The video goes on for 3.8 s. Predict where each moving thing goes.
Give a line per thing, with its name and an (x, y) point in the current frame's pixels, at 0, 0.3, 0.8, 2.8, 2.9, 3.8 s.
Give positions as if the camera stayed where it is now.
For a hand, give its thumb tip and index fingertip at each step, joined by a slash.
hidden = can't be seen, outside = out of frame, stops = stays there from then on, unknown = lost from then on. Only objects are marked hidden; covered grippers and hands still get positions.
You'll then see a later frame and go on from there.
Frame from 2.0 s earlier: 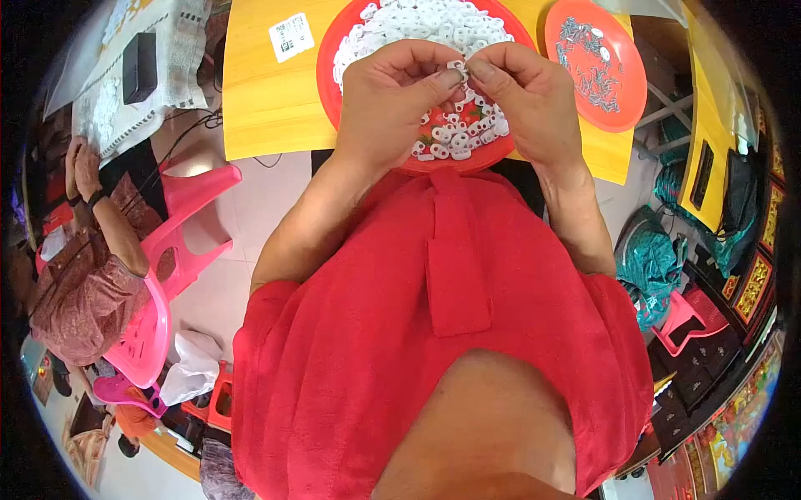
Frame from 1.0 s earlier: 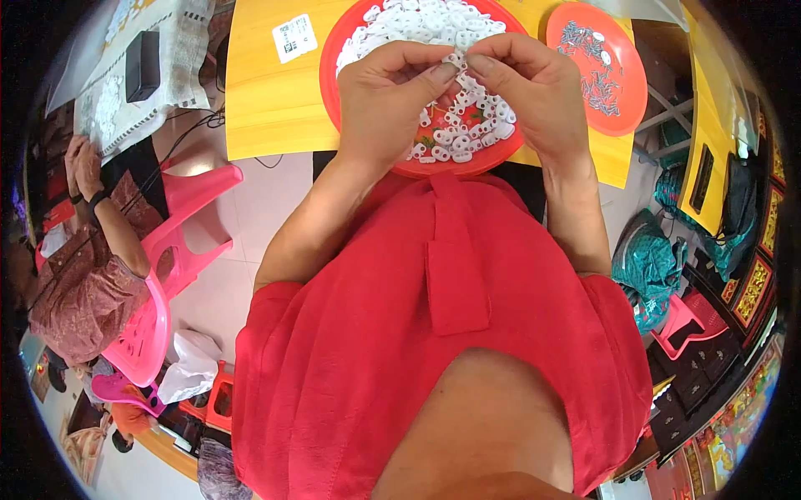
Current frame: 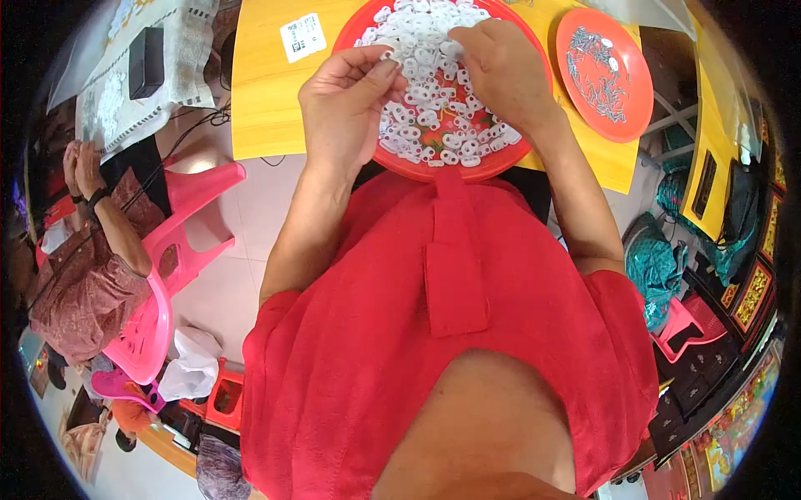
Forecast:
small white plastic plunger: (390, 56) (394, 57) (439, 63) (461, 80) stops
left hand: (389, 66)/(389, 51) (394, 67)/(394, 51) (439, 71)/(440, 57) (470, 94)/(478, 61) (469, 90)/(475, 60) (457, 82)/(461, 73)
right hand: (475, 51)/(461, 36) (463, 61)/(455, 50) (493, 74)/(476, 51) (486, 85)/(486, 74) (486, 81)/(486, 70) (505, 74)/(496, 58)

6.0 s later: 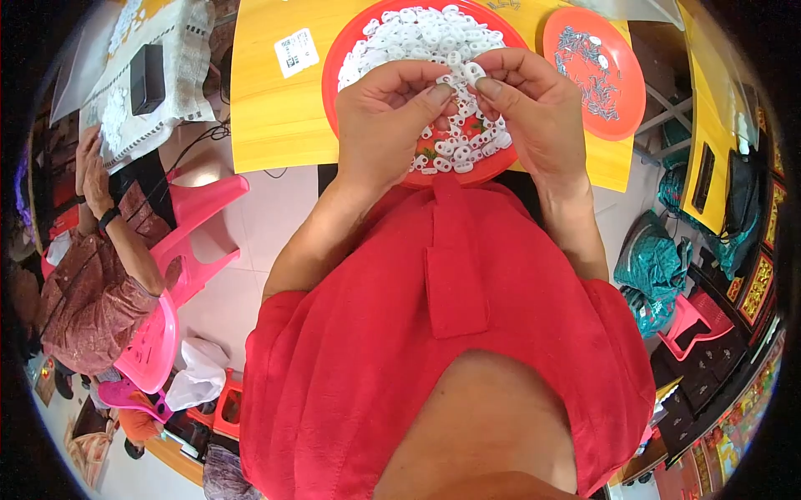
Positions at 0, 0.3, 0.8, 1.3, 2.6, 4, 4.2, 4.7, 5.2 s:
small white plastic plunger: (444, 81) (445, 82) (448, 80) (452, 80) (450, 82) (461, 86) (463, 86) (459, 85) (465, 110)
white plastic cord lock shell: (474, 74) (470, 73) (465, 74) (483, 67) (482, 70) (485, 74) (487, 75) (475, 79) (471, 107)
left hand: (444, 88)/(448, 74) (447, 89)/(448, 74) (449, 89)/(450, 71) (451, 89)/(452, 72) (451, 90)/(455, 73) (463, 97)/(464, 75) (464, 96)/(466, 76) (464, 96)/(466, 76) (466, 119)/(480, 87)
right hand: (488, 85)/(482, 64) (482, 84)/(480, 64) (484, 81)/(480, 63) (497, 74)/(490, 48) (496, 76)/(489, 65) (495, 87)/(495, 68) (498, 88)/(497, 69) (489, 91)/(487, 73) (491, 108)/(487, 92)

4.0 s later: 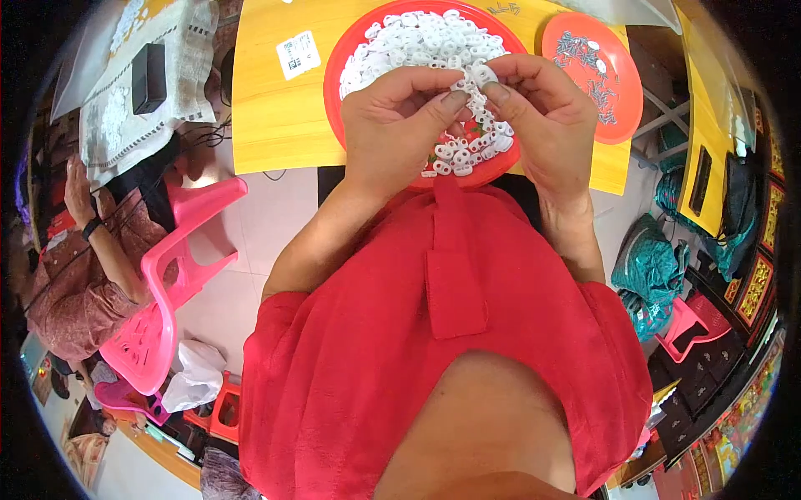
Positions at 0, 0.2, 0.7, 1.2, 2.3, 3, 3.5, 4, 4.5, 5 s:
small white plastic plunger: (459, 87) (461, 88) (458, 86) (463, 111) hidden hidden hidden hidden hidden hidden
white plastic cord lock shell: (483, 76) (485, 77) (473, 80) (469, 107) (475, 78) hidden hidden hidden hidden hidden
left hand: (461, 98)/(462, 77) (462, 98)/(464, 78) (463, 98)/(464, 78) (464, 120)/(478, 88) (453, 108)/(457, 66) unknown
right hand: (492, 89)/(492, 70) (496, 89)/(494, 71) (486, 92)/(485, 75) (488, 108)/(484, 93) (496, 86)/(491, 70) unknown

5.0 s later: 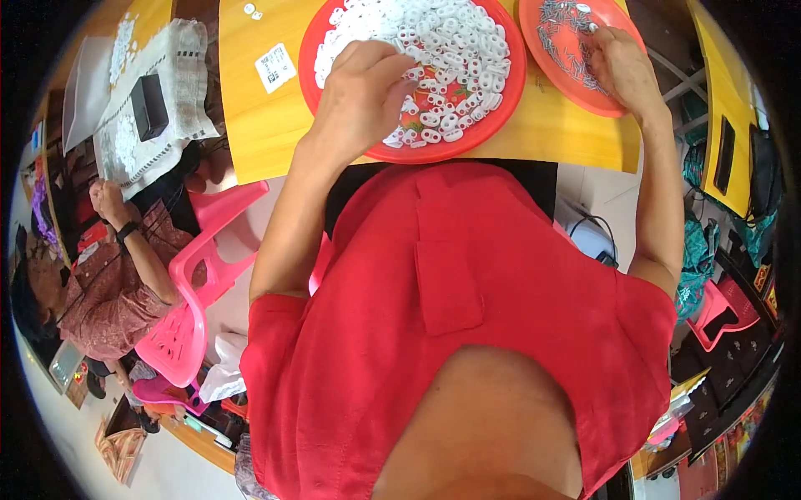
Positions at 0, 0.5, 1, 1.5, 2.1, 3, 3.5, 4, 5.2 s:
small white plastic plunger: hidden hidden hidden hidden (426, 74) (420, 67) (416, 68) (420, 73) (352, 81)
left hand: (407, 82)/(415, 63) (420, 71)/(432, 63) (423, 89)/(433, 81) (419, 86)/(431, 79) (421, 83)/(428, 73) (420, 74)/(419, 54) (418, 76)/(413, 53) (426, 80)/(419, 58) (345, 88)/(345, 72)
right hand: (606, 51)/(604, 43) (609, 55)/(610, 56) (598, 51)/(595, 47) (600, 48)/(596, 42) (598, 48)/(594, 42) (444, 48)/(434, 47) (435, 59)/(435, 63) (436, 67)/(437, 69) (442, 44)/(436, 35)

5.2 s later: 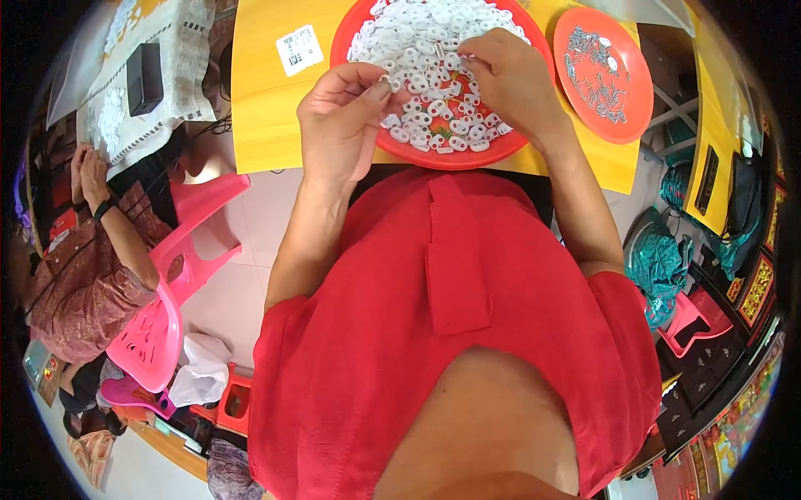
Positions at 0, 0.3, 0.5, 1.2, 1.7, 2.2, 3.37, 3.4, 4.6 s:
small white plastic plunger: (389, 81) (392, 84) (397, 84) (391, 85) (415, 80) (431, 82) (447, 83) (447, 83) hidden
white plastic cord lock shell: hidden hidden hidden hidden (460, 62) (447, 83) (462, 74) (461, 74) (463, 105)
left hand: (381, 87)/(383, 71) (383, 88)/(387, 74) (388, 87)/(392, 73) (384, 90)/(383, 74) (410, 87)/(415, 69) (429, 88)/(432, 71) (447, 89)/(448, 74) (449, 88)/(449, 73) (465, 120)/(468, 92)
right hand: (475, 59)/(469, 48) (464, 63)/(459, 49) (461, 71)/(455, 57) (448, 58)/(447, 48) (469, 62)/(457, 51) (462, 85)/(454, 77) (474, 80)/(466, 67) (474, 81)/(466, 68) (480, 108)/(477, 108)

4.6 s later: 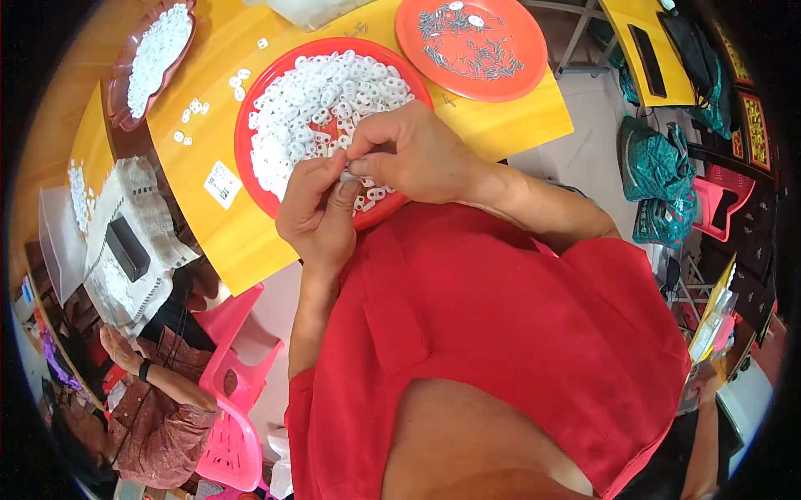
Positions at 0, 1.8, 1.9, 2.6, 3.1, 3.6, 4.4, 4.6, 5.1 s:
white plastic cord lock shell: (348, 172) (355, 158) (351, 162) (355, 120) (445, 43) (421, 69) (354, 145) (348, 68) hidden
left hand: (360, 180)/(346, 158) (348, 158)/(348, 143) (343, 163)/(343, 148) (333, 162)/(324, 127) (331, 155)/(320, 127) (346, 151)/(338, 123) (352, 151)/(347, 130) (353, 157)/(338, 126) (329, 195)/(316, 178)
right hand: (360, 167)/(358, 168) (373, 153)/(364, 150) (368, 156)/(358, 151) (373, 114)/(364, 106) (455, 46)/(448, 39) (441, 64)/(427, 51) (367, 139)/(359, 131) (368, 56)/(362, 50) outside

